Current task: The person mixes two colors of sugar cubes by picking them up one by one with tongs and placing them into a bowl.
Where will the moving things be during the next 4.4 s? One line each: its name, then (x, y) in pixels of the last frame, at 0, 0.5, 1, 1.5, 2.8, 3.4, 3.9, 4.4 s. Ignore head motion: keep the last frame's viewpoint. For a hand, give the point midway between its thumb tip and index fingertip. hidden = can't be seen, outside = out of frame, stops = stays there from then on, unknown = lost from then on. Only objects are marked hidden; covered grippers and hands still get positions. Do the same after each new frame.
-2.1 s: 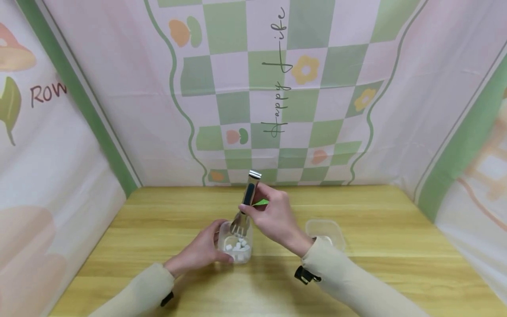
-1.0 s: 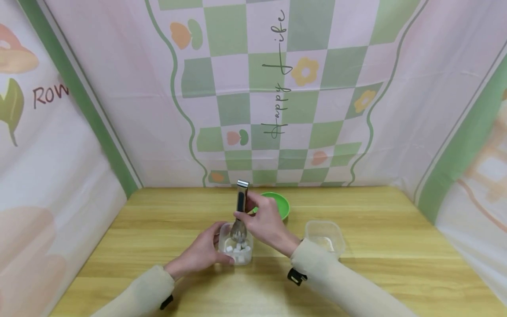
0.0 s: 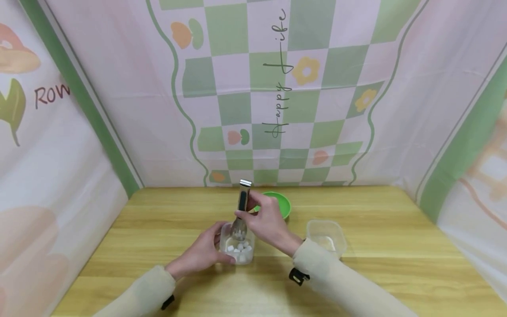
metal tongs with black grip: (242, 210) (241, 212) (238, 212) (239, 214) (258, 192) (285, 178) (286, 179) (258, 199)
white sugar cube: hidden hidden hidden (239, 239) (243, 220) (272, 204) (279, 213) (279, 213)
right hand: (248, 210) (246, 211) (244, 211) (246, 214) (265, 191) (291, 176) (292, 176) (264, 199)

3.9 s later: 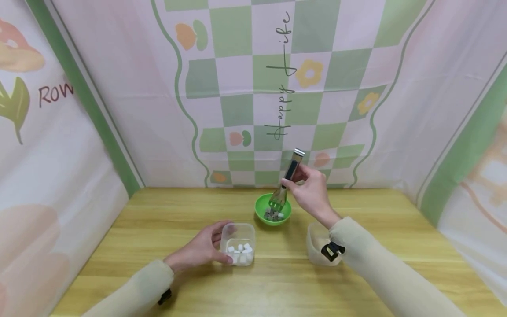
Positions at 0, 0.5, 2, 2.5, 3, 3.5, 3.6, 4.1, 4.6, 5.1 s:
metal tongs with black grip: (288, 180) (259, 200) (239, 213) (235, 215) (244, 206) (275, 180) (280, 178) (281, 181) (279, 180) (251, 206)
white sugar cube: hidden hidden hidden (235, 242) (236, 235) (259, 210) (265, 207) (273, 208) hidden hidden
right hand: (294, 178) (265, 201) (245, 214) (241, 216) (250, 206) (280, 180) (285, 177) (288, 180) (285, 179) (257, 206)

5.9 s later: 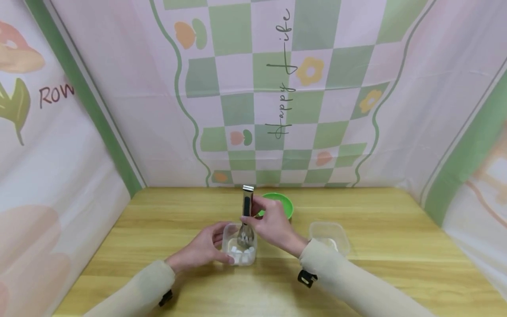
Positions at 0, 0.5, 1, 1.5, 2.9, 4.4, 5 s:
metal tongs with black grip: (246, 217) (248, 212) (261, 192) (284, 181) (252, 205) (243, 212) (245, 209)
white sugar cube: (245, 243) (244, 240) (247, 222) (271, 213) hidden hidden hidden
right hand: (253, 216) (254, 211) (267, 193) (290, 179) (257, 205) (248, 212) (251, 210)

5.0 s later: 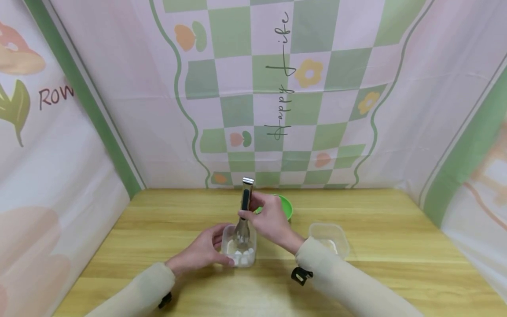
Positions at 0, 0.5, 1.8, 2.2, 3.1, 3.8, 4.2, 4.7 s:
metal tongs with black grip: (245, 210) (260, 195) (291, 179) (279, 183) (239, 221) (239, 217) (237, 219) (240, 215)
white sugar cube: (242, 240) (249, 227) (272, 213) hidden hidden hidden hidden hidden
right hand: (251, 211) (267, 195) (298, 178) (285, 183) (245, 221) (245, 218) (243, 218) (246, 215)

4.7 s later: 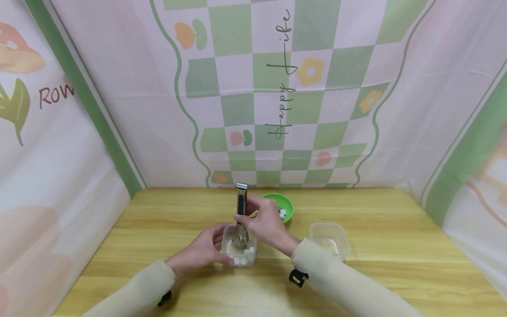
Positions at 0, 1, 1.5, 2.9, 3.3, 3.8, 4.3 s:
metal tongs with black grip: (241, 215) (267, 188) (286, 180) (246, 215) (243, 219) (238, 220) (240, 216)
white sugar cube: (241, 243) (254, 220) (277, 210) hidden hidden hidden hidden
right hand: (247, 215) (274, 188) (293, 179) (252, 215) (249, 221) (245, 222) (247, 218)

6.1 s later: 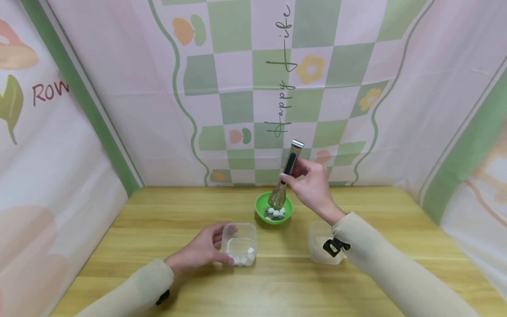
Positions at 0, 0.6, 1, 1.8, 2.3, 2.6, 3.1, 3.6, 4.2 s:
metal tongs with black grip: (287, 174) (283, 177) (249, 205) (241, 217) (241, 216) (243, 217) (245, 216) (261, 196) (294, 176)
white sugar cube: (251, 250) (251, 250) (251, 250) (248, 249) (244, 246) (243, 245) (244, 244) (249, 228) (280, 210)
right hand: (293, 174) (288, 177) (255, 206) (246, 217) (247, 218) (248, 217) (250, 215) (267, 196) (300, 175)

